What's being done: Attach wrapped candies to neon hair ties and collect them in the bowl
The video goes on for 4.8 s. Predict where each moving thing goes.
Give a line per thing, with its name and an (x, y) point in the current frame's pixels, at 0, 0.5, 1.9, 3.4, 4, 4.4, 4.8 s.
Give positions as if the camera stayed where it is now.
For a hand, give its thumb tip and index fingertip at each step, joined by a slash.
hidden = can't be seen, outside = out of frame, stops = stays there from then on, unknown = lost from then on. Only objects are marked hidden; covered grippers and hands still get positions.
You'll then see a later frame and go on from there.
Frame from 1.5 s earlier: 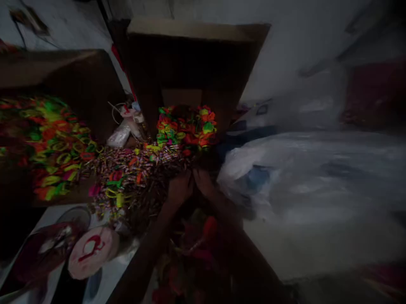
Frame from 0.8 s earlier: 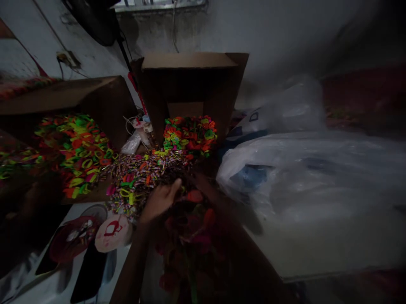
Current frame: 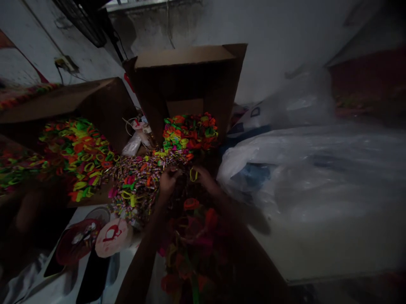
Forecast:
left hand: (180, 171)/(176, 168) (183, 173)/(185, 172) (188, 178)/(187, 179) (183, 188)/(186, 181) (193, 182)/(193, 176) (184, 173)/(184, 167) (177, 168)/(179, 167)

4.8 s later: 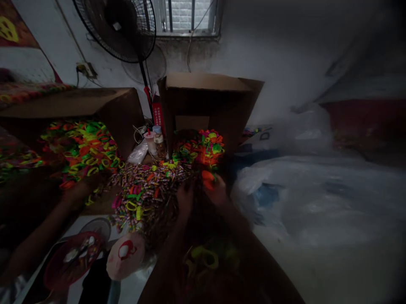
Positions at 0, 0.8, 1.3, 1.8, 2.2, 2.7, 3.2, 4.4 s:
neon green hair tie: (215, 179) (206, 182) (210, 178) (213, 180) (216, 184) (214, 187) (210, 188) hidden
neon orange hair tie: (207, 178) (207, 192) (208, 193) hidden hidden hidden hidden (203, 199)
striped wrapped candy: hidden hidden hidden hidden (191, 185) (205, 186) (207, 188) hidden
left hand: (192, 181)/(193, 180) (205, 184)/(204, 182) (199, 199)/(201, 192) (194, 196)/(193, 188) (198, 182)/(196, 182) (208, 187)/(209, 185) (207, 188)/(208, 186) (213, 221)/(213, 218)
right hand: (215, 173)/(208, 175) (210, 177)/(203, 178) (215, 176)/(209, 176) (217, 175)/(211, 179) (218, 176)/(213, 181) (217, 179)/(212, 183) (213, 182)/(210, 187) (205, 190)/(204, 189)

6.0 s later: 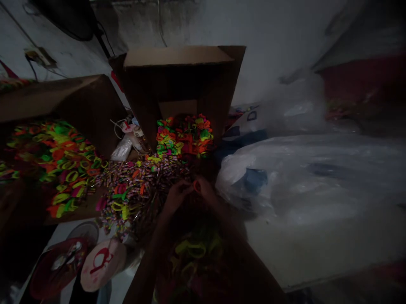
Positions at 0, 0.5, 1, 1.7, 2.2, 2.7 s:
striped wrapped candy: hidden (185, 177) (193, 182) (192, 181) hidden hidden
left hand: (194, 186)/(191, 187) (185, 180)/(184, 177) (193, 184)/(194, 183) (191, 185)/(193, 183) (194, 186)/(192, 186) (195, 188)/(195, 186)

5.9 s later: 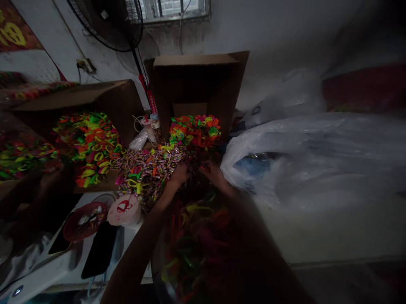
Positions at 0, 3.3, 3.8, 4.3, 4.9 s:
right hand: (201, 169)/(203, 164) (208, 160)/(203, 164) (207, 162)/(201, 165) unknown

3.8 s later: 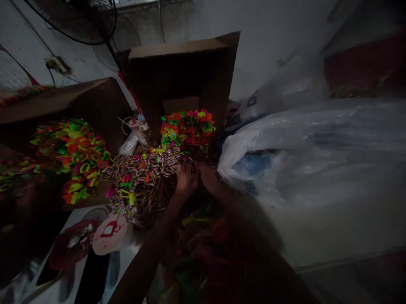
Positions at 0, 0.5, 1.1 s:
left hand: (196, 170)/(195, 170) (195, 170)/(196, 170) (202, 207)/(196, 214)

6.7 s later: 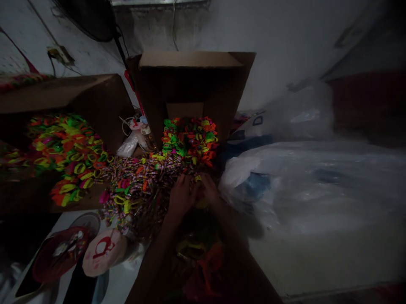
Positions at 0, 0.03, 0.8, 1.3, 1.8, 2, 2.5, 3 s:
striped wrapped candy: hidden hidden hidden hidden (179, 177) (186, 176) (192, 179) (193, 181)
left hand: (197, 183)/(194, 180) (197, 183)/(194, 181) (191, 182)/(190, 185) (187, 200)/(185, 201) (185, 177)/(181, 179) (188, 178)/(185, 173) (197, 184)/(195, 182) (199, 184)/(196, 182)
right hand: (202, 176)/(196, 176) (201, 176)/(196, 176) (203, 176)/(197, 172) (190, 191)/(191, 183) (194, 181)/(198, 174) (194, 182)/(195, 173) (196, 185)/(197, 174) (198, 187)/(195, 175)

